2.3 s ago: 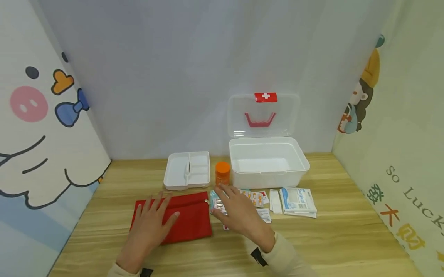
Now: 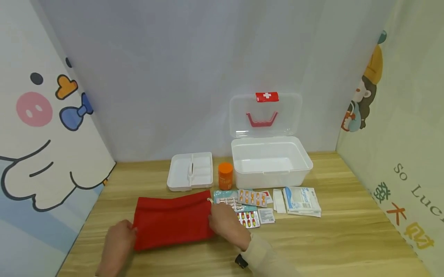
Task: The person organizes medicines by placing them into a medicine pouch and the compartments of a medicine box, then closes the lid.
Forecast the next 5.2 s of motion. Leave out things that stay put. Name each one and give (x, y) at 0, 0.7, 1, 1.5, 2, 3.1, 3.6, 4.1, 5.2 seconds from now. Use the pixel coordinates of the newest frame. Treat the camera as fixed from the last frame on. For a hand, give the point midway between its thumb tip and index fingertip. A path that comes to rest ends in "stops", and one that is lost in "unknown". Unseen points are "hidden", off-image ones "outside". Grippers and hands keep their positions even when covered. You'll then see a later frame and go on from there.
red zipper pouch: (173, 221) (177, 204) (182, 196) (191, 189) (199, 187) (218, 180) (227, 180) (224, 183) (217, 185)
left hand: (137, 225) (140, 210) (143, 203) (149, 198) (156, 198) (172, 189) (180, 191) (209, 194) (237, 185)
right hand: (212, 213) (216, 201) (221, 193) (229, 185) (238, 175) (256, 175) (253, 180) (248, 180) (240, 184)

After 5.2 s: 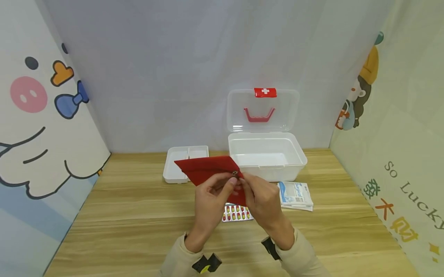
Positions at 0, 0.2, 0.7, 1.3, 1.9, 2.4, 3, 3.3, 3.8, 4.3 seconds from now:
red zipper pouch: (215, 174) (215, 175) (214, 178) (221, 183) (229, 184) (230, 181) (229, 179) (229, 180) (232, 179) (234, 179)
left hand: (233, 177) (233, 178) (233, 180) (233, 179) (230, 178) (223, 176) (222, 177) (222, 177) (219, 175) (214, 173)
right hand: (237, 176) (237, 178) (235, 177) (237, 178) (243, 177) (249, 172) (251, 172) (251, 173) (256, 173) (262, 172)

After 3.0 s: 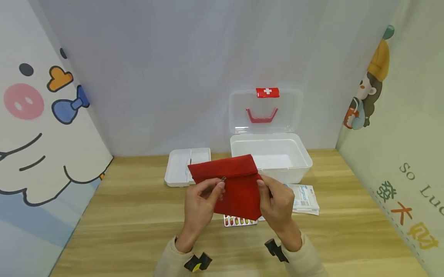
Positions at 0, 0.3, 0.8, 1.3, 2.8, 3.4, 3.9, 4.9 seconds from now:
red zipper pouch: (229, 185) (230, 186) (233, 185) (235, 185) (248, 184) (248, 190) (243, 203) (240, 222)
left hand: (222, 183) (222, 182) (219, 180) (214, 178) (201, 176) (191, 175) (216, 192) (225, 209)
right hand: (252, 178) (253, 179) (258, 179) (263, 179) (287, 179) (279, 180) (264, 185) (254, 183)

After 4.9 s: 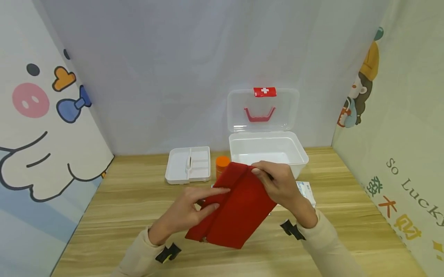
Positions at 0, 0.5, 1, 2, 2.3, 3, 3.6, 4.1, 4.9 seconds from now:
red zipper pouch: (234, 206) (232, 199) (230, 174) (223, 168) (223, 172) (225, 179) (222, 178) (219, 179) (211, 185)
left hand: (221, 196) (221, 191) (220, 176) (220, 176) (221, 177) (215, 177) (203, 177) stops
right hand: (248, 170) (242, 158) (230, 168) (222, 177) (227, 176) (229, 169) (236, 170) (234, 172) (218, 175)

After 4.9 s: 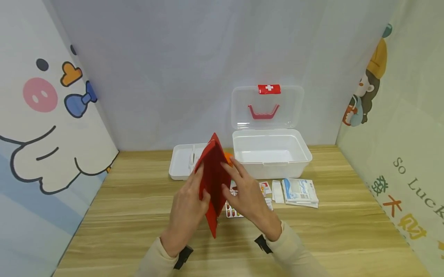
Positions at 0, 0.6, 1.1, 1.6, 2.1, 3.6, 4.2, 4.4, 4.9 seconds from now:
red zipper pouch: (214, 182) (203, 185) (200, 187) (200, 187) (200, 187) (211, 182) (215, 183) stops
blister pack of orange pills: hidden hidden (244, 187) (245, 187) (245, 183) (225, 167) (217, 166) (217, 165) hidden
left hand: (204, 175) (195, 176) (192, 177) (192, 177) (192, 176) (202, 170) (207, 170) (209, 171) (212, 175)
right hand: (221, 172) (228, 169) (235, 181) (244, 187) (243, 182) (227, 159) (217, 161) stops

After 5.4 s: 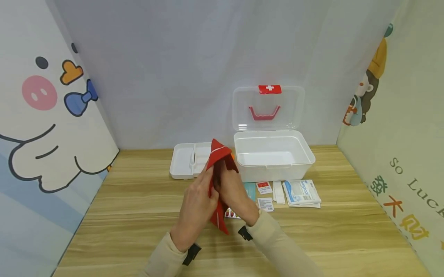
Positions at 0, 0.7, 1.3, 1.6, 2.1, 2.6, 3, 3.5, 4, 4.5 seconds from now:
red zipper pouch: (218, 185) (218, 185) (216, 185) (216, 185) (212, 183) (209, 184) stops
left hand: (213, 176) (210, 176) (208, 174) (208, 174) (202, 173) stops
right hand: (213, 168) (211, 178) (214, 174) (217, 169) (236, 168) (232, 178) (224, 184) (225, 189) (226, 191) (225, 184)

